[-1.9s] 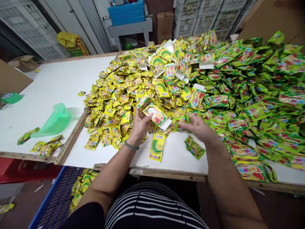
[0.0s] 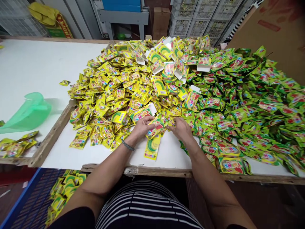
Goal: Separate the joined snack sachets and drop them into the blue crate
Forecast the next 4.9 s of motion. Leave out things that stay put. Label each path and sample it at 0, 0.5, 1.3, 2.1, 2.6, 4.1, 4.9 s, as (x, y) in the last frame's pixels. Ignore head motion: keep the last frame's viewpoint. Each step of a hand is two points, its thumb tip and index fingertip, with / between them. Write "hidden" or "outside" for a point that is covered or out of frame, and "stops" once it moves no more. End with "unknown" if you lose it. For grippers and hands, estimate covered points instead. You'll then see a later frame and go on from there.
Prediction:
small yellow-green carton: (154, 129) (156, 128) (156, 128) (156, 123) (156, 129) (155, 128) hidden
yellow snack sachet: hidden (175, 115) (162, 118) hidden hidden hidden hidden
left hand: (161, 125)/(157, 121) (162, 127)/(158, 123) (162, 127)/(159, 121) (161, 123)/(157, 113) (160, 124)/(154, 115) (157, 120)/(157, 115) (67, 168)/(66, 163)
right hand: (166, 124)/(172, 124) (175, 115)/(178, 117) (166, 120)/(166, 114) (161, 122)/(160, 121) (161, 122)/(159, 121) (161, 125)/(157, 120) (168, 125)/(170, 121)

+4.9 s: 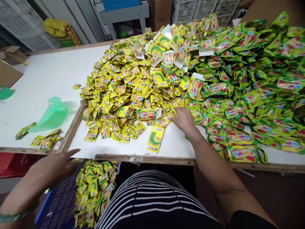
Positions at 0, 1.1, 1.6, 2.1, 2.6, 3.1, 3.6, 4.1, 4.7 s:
small yellow-green carton: (155, 139) (165, 130) (164, 130) (162, 128) (157, 131) (160, 128) (159, 125) (158, 126) (160, 127)
yellow snack sachet: (171, 114) (177, 119) (170, 120) hidden hidden hidden hidden hidden hidden
green snack sachet: hidden hidden hidden (188, 130) (170, 119) (166, 117) hidden hidden hidden
left hand: (82, 155)/(82, 152) (169, 132)/(168, 127) (168, 129)/(167, 126) (166, 128)/(164, 124) (163, 129)/(163, 124) (164, 126)/(164, 121) (162, 121)/(158, 113) (161, 121)/(157, 115) (162, 122)/(156, 116)
right hand: (171, 116)/(173, 112) (179, 118)/(182, 114) (178, 121)/(177, 115) (186, 135)/(193, 133) (167, 120)/(169, 118) (167, 118)/(170, 112) (167, 116)/(168, 112) (162, 120)/(162, 117) (163, 119)/(165, 121)

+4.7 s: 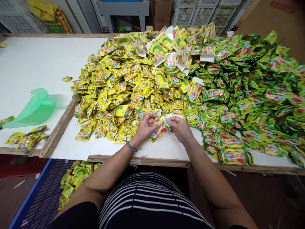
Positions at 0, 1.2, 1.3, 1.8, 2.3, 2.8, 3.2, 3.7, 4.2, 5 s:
small yellow-green carton: (147, 113) (147, 113) (147, 113) (147, 113) (147, 113) (147, 113) (148, 119) (140, 116) (149, 118) (158, 130)
green snack sachet: hidden (172, 131) (172, 130) (171, 133) (172, 131) (179, 127) (165, 123) (167, 123) (173, 118) (168, 123)
left hand: (163, 124)/(157, 118) (107, 143)/(106, 135) (130, 135)/(130, 128) (170, 130)/(170, 129) (173, 131)/(167, 131) (162, 124)/(160, 126) (158, 128)/(158, 124) (166, 121)/(160, 122) (151, 120)/(145, 115) (164, 130)/(160, 128)
right hand: (165, 121)/(165, 122) (170, 138)/(172, 129) (170, 139)/(171, 129) (170, 132)/(170, 133) (173, 127)/(172, 131) (177, 125)/(176, 126) (160, 122)/(165, 124) (165, 125)/(166, 118) (170, 118)/(169, 114) (167, 123)/(166, 122)

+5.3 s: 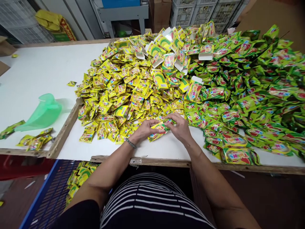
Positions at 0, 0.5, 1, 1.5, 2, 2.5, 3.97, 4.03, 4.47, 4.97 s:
small yellow-green carton: (158, 131) (156, 129) (157, 127) (156, 123) (156, 126) (157, 128) stops
left hand: (165, 132)/(164, 126) (163, 128)/(162, 121) (163, 124)/(161, 120) (161, 121)/(157, 114) (161, 121)/(155, 115) (163, 124)/(159, 117) (161, 128)/(163, 120) stops

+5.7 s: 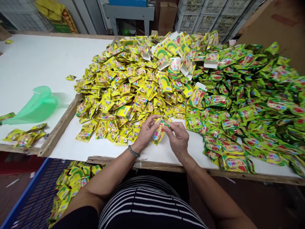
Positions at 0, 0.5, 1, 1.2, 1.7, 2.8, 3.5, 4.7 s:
small yellow-green carton: (159, 132) (134, 151) hidden hidden hidden hidden hidden hidden
small yellow-green carton: (197, 96) (197, 96) (197, 96) (197, 96) (197, 96) hidden (153, 132) (154, 131)
green snack sachet: hidden hidden (175, 126) (177, 117) (176, 123) hidden (165, 119) (164, 120)
left hand: (160, 123)/(160, 118) (141, 144)/(141, 140) (99, 143)/(104, 141) (141, 118)/(141, 121) (165, 116)/(164, 115) (169, 115)/(165, 114) (162, 126)/(156, 123) (164, 130)/(163, 125)
right hand: (164, 127)/(163, 122) (170, 132)/(170, 124) (173, 126)/(173, 124) (173, 119)/(178, 114) (173, 122)/(176, 118) unknown

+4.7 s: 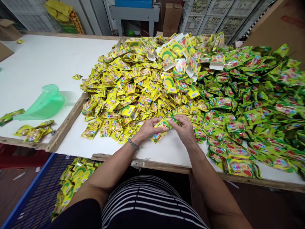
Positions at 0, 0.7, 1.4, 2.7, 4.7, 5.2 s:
yellow snack sachet: hidden hidden hidden hidden (196, 119) (179, 117)
left hand: (169, 131)/(168, 125) (165, 121)/(160, 114) (167, 124)/(161, 117) (103, 150)/(105, 147) (171, 131)/(168, 131) (168, 132)/(165, 129)
right hand: (169, 121)/(170, 121) (167, 122)/(166, 120) (167, 121)/(168, 121) (171, 121)/(174, 116) (195, 117)/(195, 118) (179, 113)/(180, 114)

